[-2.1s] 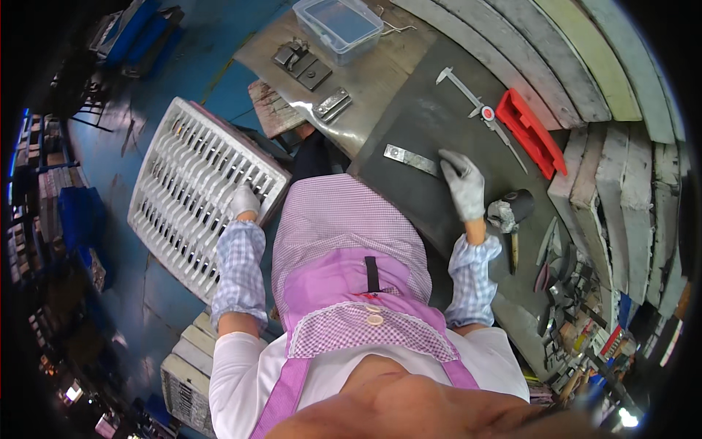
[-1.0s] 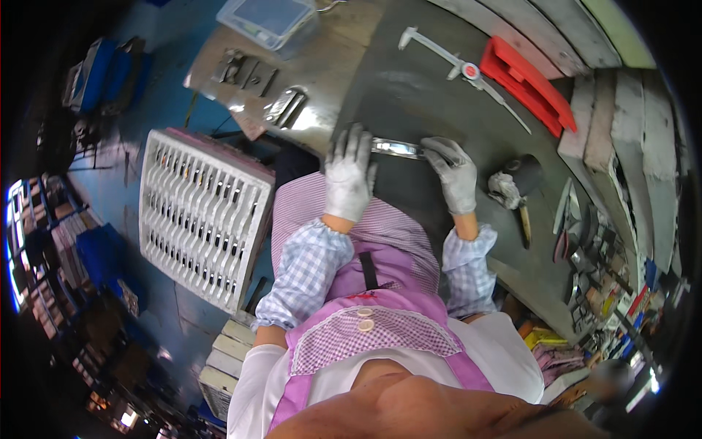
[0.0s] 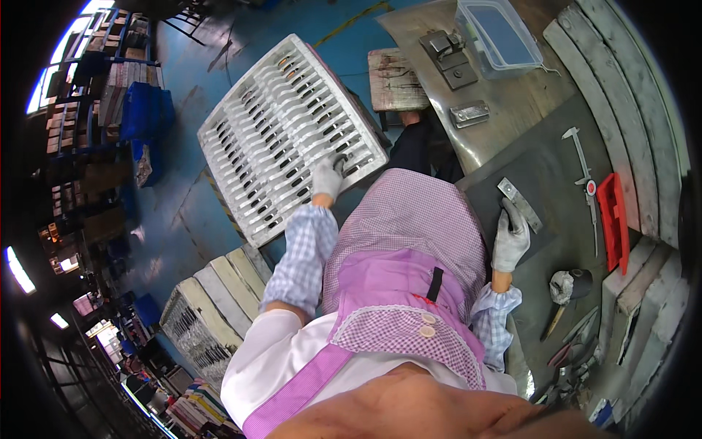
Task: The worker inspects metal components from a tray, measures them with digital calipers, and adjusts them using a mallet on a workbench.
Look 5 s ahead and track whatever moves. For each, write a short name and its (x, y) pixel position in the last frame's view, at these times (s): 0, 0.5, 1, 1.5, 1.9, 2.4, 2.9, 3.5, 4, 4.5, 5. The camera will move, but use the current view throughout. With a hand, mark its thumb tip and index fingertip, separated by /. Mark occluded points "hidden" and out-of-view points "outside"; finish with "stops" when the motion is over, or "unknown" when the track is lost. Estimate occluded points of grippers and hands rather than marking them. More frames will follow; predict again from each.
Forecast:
black mallet with cloth-wrapped face: (569, 288) (569, 288) (569, 288) (569, 288) (569, 288) (569, 288) (569, 288) (525, 256) (571, 287) stops
curved chrome handle: hidden (364, 151) (337, 142) (518, 201) (520, 210) (519, 207) (526, 212) (498, 217) (504, 221) (516, 201) (518, 210)
left hand: (346, 162)/(349, 157) (363, 150)/(365, 145) (349, 151)/(341, 147) (476, 195)/(483, 181) (496, 209)/(506, 179) (497, 210)/(507, 179) (517, 219)/(524, 197) (503, 222)/(492, 218) (506, 229)/(498, 218) (487, 192)/(490, 175) (496, 208)/(508, 181)
right hand: (503, 214)/(505, 203) (504, 216)/(506, 202) (497, 217)/(499, 205) (526, 211)/(525, 202) (536, 229)/(543, 222) (529, 231)/(535, 223) (565, 267)/(575, 261) (523, 292)/(533, 278) (512, 244)/(521, 226) (520, 209)/(520, 201) (529, 232)/(536, 225)

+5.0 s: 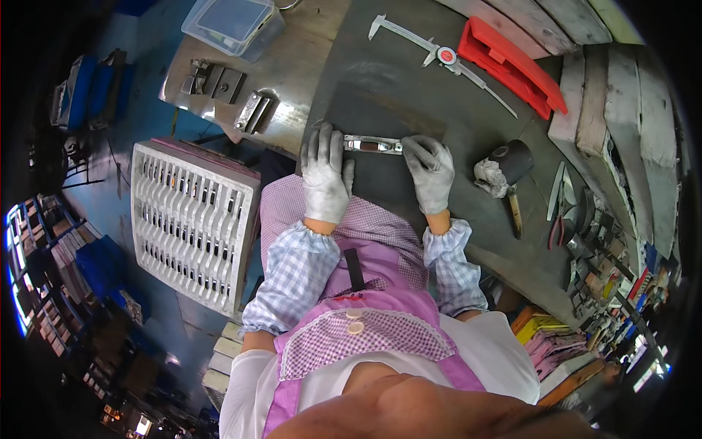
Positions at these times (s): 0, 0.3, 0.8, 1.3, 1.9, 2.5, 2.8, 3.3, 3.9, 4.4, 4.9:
steel calipers with red dial: (444, 55) (444, 55) (444, 55) (450, 60) (377, 202) (363, 210) (372, 190) (385, 160) (427, 58) stops
curved chrome handle: (373, 145) (369, 144) (354, 154) (312, 187) (322, 187) (317, 188) (319, 187) (324, 196) (221, 197) hidden hidden
curved chrome handle: hidden hidden hidden hidden hidden hidden hidden hidden hidden (213, 199) (355, 143)
left hand: (351, 160)/(337, 130) (348, 160)/(334, 130) (348, 159)/(344, 142) (317, 185)/(309, 178) (310, 176)/(331, 165) (304, 178)/(320, 170) (305, 177)/(321, 170) (304, 178)/(311, 174) (230, 197)/(226, 192) (222, 199)/(218, 197) (326, 171)/(311, 146)
right hand: (405, 153)/(406, 142) (396, 160)/(397, 145) (383, 144)/(367, 125) (451, 75)/(453, 45) (393, 215)/(375, 179) (376, 222)/(367, 194) unknown

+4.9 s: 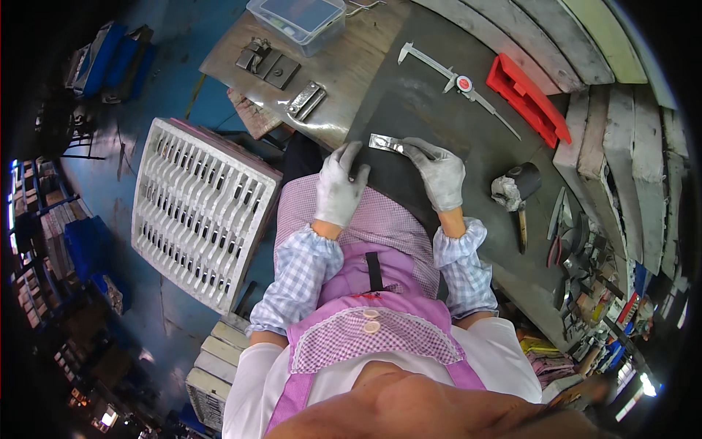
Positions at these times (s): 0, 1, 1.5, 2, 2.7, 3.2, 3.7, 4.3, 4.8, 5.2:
curved chrome handle: (396, 146) (397, 150) (231, 180) hidden hidden hidden hidden hidden hidden hidden
curved chrome handle: hidden hidden hidden (227, 178) (396, 145) (408, 151) (405, 149) (222, 177) hidden hidden
curved chrome handle: hidden hidden hidden hidden hidden hidden hidden hidden (223, 177) (397, 145)
left hand: (364, 168)/(355, 142) (394, 179)/(390, 147) (233, 178)/(233, 169) (232, 178)/(225, 172) (354, 156)/(352, 139) (393, 164)/(379, 132) (395, 169)/(388, 137) (222, 176)/(223, 169) (234, 176)/(230, 176) (360, 160)/(357, 142)
right hand: (409, 149)/(407, 145) (409, 173)/(402, 157) (404, 169)/(389, 153) (401, 168)/(389, 153) (407, 152)/(404, 144) (436, 161)/(437, 153) (421, 164)/(417, 147) (403, 166)/(392, 153) (383, 175)/(377, 162) (409, 154)/(404, 145)

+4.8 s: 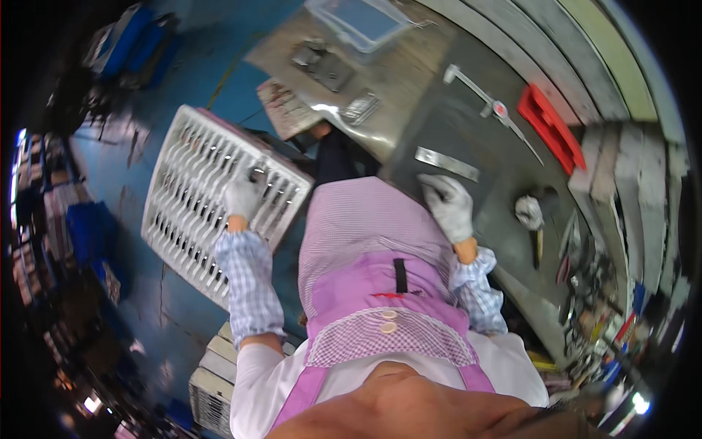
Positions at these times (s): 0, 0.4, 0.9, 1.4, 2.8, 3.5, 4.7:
curved chrome handle: (256, 175) (444, 163) (438, 162) (444, 165) (246, 164) hidden hidden
curved chrome handle: hidden hidden hidden hidden hidden (236, 162) (450, 168)
left hand: (268, 175)/(262, 173) (406, 173)/(406, 156) (418, 171)/(406, 139) (427, 180)/(423, 149) (244, 167)/(248, 158) (244, 167)/(238, 163) (428, 176)/(422, 145)
right hand: (426, 190)/(422, 177) (455, 174)/(450, 165) (451, 165)/(449, 159) (462, 170)/(457, 163) (452, 166)/(448, 149) (443, 175)/(440, 164) (473, 181)/(478, 170)

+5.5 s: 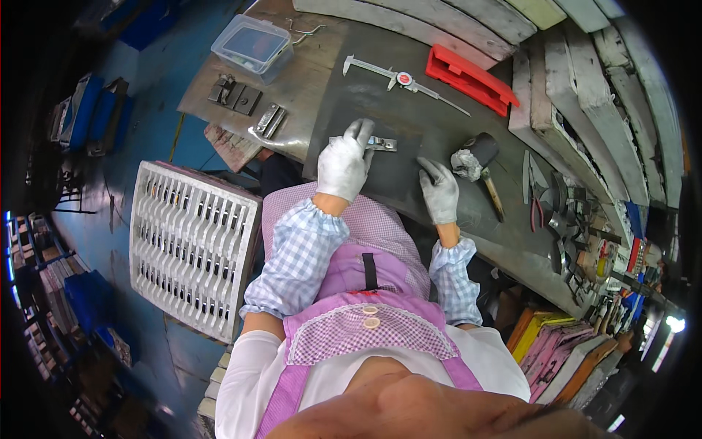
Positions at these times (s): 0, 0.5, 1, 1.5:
black mallet with cloth-wrapped face: (475, 158) (465, 146) (468, 141) (474, 140)
curved chrome handle: (372, 144) (364, 166) (388, 167) (347, 147)
left hand: (368, 150)/(367, 123) (359, 164)/(348, 163) (382, 175)/(366, 178) (330, 160)/(321, 141)
right hand: (430, 172)/(429, 158) (452, 165)/(450, 166) (470, 169)/(475, 155) (361, 147)/(360, 143)

